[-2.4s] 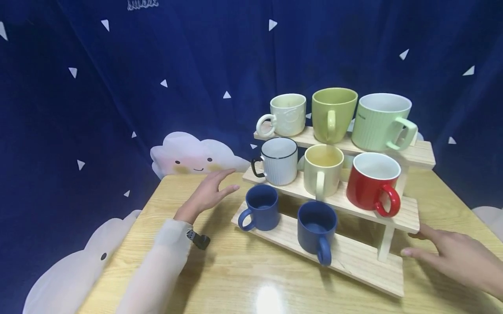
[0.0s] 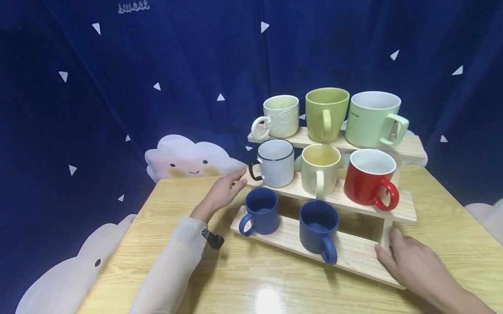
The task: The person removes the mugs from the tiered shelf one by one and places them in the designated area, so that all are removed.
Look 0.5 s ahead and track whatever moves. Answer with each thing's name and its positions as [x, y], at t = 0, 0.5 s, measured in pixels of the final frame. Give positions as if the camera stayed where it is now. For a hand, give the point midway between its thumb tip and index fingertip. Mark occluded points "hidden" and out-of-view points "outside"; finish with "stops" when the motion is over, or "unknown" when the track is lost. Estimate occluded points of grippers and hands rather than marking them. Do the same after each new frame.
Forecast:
right hand: [385, 242] [384, 230]

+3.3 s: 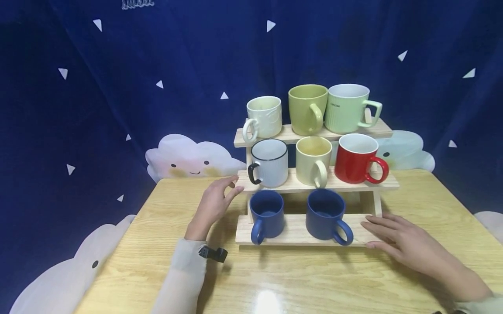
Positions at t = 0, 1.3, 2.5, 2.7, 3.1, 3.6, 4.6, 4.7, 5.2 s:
small cream embossed mug: [263, 118] [264, 117] [260, 120] [259, 120] [248, 118] [224, 121] [196, 145] [192, 149] [184, 169]
left hand: [243, 181] [248, 128] [243, 126] [241, 125] [230, 121] [205, 126] [176, 152] [174, 156] [167, 176]

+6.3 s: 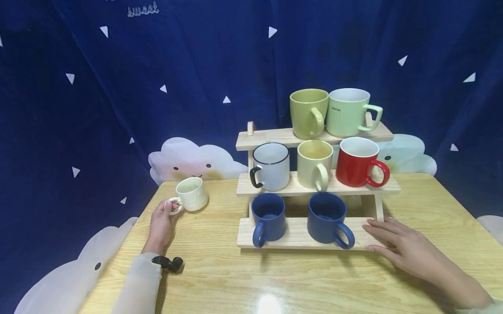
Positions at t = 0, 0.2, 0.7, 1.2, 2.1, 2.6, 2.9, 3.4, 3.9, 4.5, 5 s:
small cream embossed mug: [191, 194] [198, 196] [206, 195] [214, 194] [216, 199] [220, 197] stops
left hand: [176, 203] [182, 203] [192, 203] [200, 201] [205, 201] [196, 195] [200, 184] [217, 164] [238, 151] [262, 145] [268, 145]

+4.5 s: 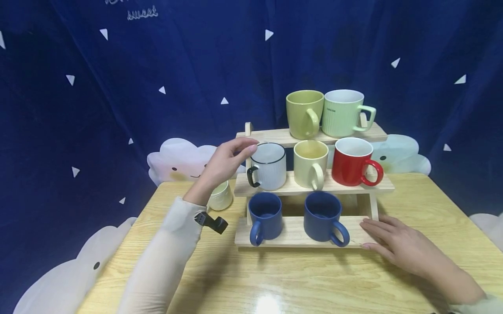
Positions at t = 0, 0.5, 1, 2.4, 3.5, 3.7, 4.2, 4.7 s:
olive green mug: [304, 114] [304, 114] [304, 114] [305, 111] [297, 114] [295, 115] [293, 114] [282, 115]
left hand: [259, 145] [265, 145] [283, 132] [315, 125] [288, 117] [286, 115] [279, 113] [266, 113]

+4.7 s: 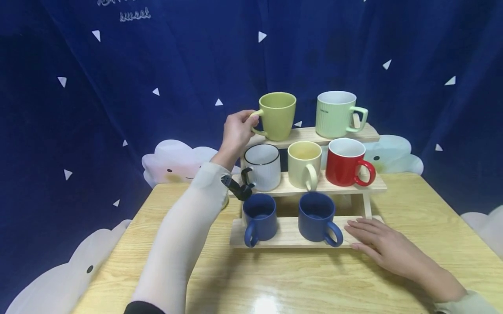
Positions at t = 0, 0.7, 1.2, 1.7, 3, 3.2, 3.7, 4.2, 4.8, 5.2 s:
olive green mug: [277, 116] [247, 112] [220, 116] [196, 123] [177, 168] [176, 174] [180, 185] [180, 192] stops
left hand: [260, 114] [230, 114] [203, 121] [180, 130] [164, 176] [164, 181] [167, 193] [168, 199] [171, 201] [173, 201]

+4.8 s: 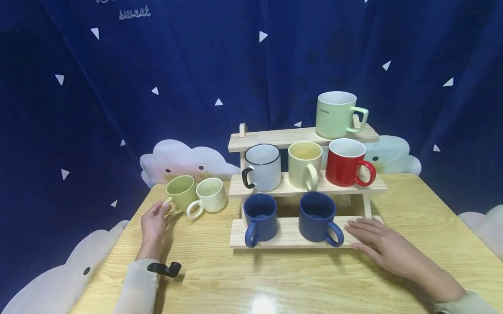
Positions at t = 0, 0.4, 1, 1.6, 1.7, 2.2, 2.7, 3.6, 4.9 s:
left hand: [170, 201] [172, 201] [172, 201] [164, 197] [164, 196] [172, 184] [193, 159] [257, 131] [339, 120]

